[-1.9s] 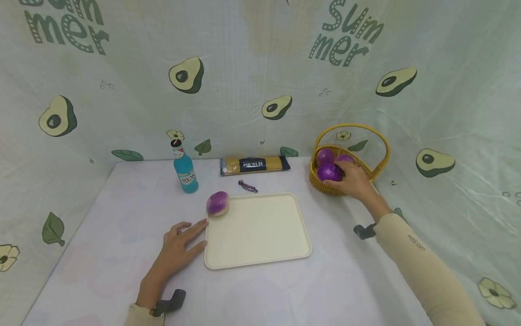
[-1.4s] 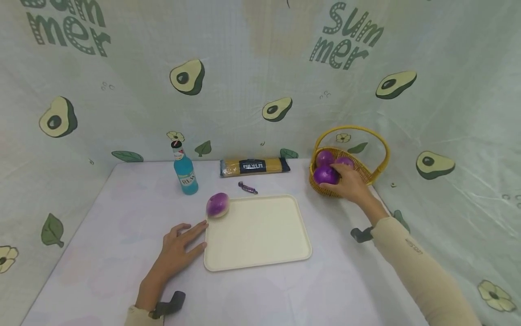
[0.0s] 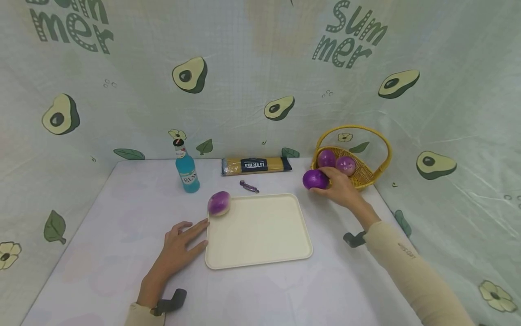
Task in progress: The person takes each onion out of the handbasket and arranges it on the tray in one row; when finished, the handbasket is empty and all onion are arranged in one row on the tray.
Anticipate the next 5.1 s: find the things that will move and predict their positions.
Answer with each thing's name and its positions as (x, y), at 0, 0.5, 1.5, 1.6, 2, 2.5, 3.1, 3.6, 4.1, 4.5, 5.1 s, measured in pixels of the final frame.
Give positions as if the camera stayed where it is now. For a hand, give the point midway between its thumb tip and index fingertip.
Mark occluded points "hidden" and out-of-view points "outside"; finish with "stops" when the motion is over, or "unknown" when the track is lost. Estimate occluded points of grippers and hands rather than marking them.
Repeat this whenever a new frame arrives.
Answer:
dark purple onion: (315, 180) (310, 182) (301, 187) (300, 187) (296, 188) (292, 189) (287, 191) (283, 192) (279, 193) (275, 194) (270, 196)
right hand: (318, 180) (313, 182) (304, 186) unknown

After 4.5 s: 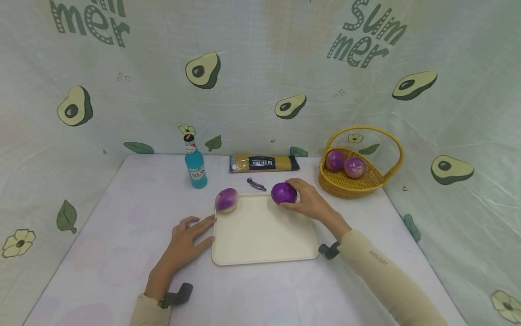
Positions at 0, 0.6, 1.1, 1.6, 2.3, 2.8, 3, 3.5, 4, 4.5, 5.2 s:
dark purple onion: (284, 193) (278, 195) (273, 196) (265, 196) (258, 198) (253, 200) stops

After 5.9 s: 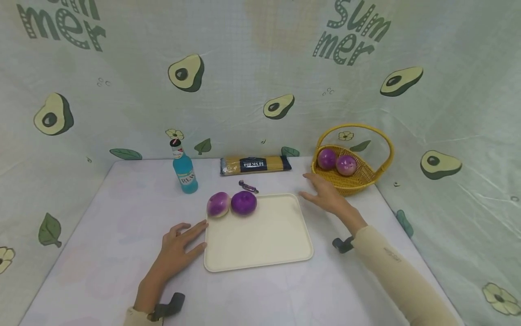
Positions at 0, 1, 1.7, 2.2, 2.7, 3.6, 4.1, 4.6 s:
right hand: (304, 185) (324, 173) (335, 168) (344, 166) (345, 166) (350, 164) stops

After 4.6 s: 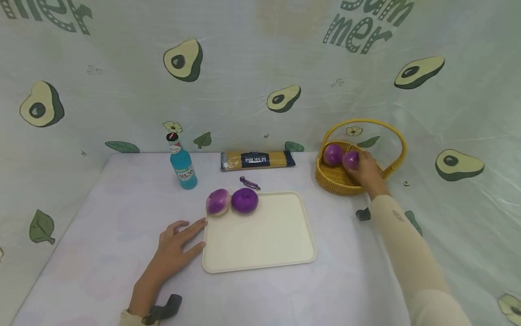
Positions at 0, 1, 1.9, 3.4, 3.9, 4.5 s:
light purple onion with white patches: (352, 161) (353, 164) (348, 167) (325, 175) (313, 179) (306, 183)
right hand: (358, 159) (359, 162) (354, 166) (328, 178) (319, 181) (311, 184)

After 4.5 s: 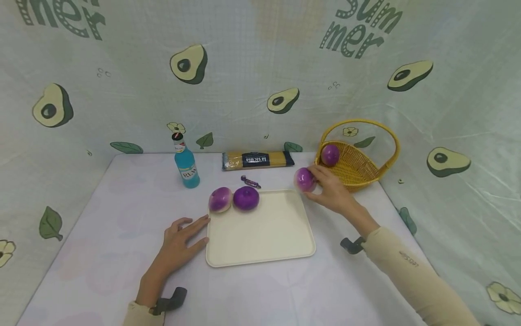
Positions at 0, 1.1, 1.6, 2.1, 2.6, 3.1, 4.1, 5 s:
light purple onion with white patches: (305, 180) (290, 186) (284, 189) (278, 192) (274, 194) (273, 195) stops
right hand: (310, 181) (293, 188) (287, 191) (281, 194) (277, 196) (275, 197) (272, 198) (277, 195)

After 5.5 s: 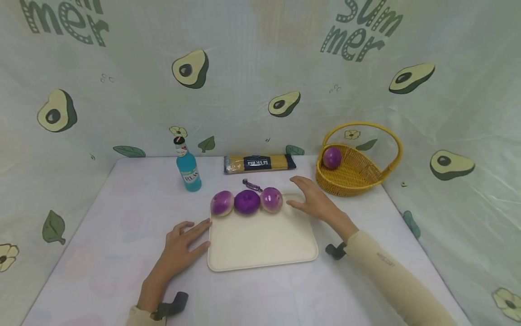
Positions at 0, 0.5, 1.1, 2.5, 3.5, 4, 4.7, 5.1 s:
right hand: (291, 192) (303, 187) (315, 182) (336, 168) (338, 163) (338, 162) (337, 159) (338, 156)

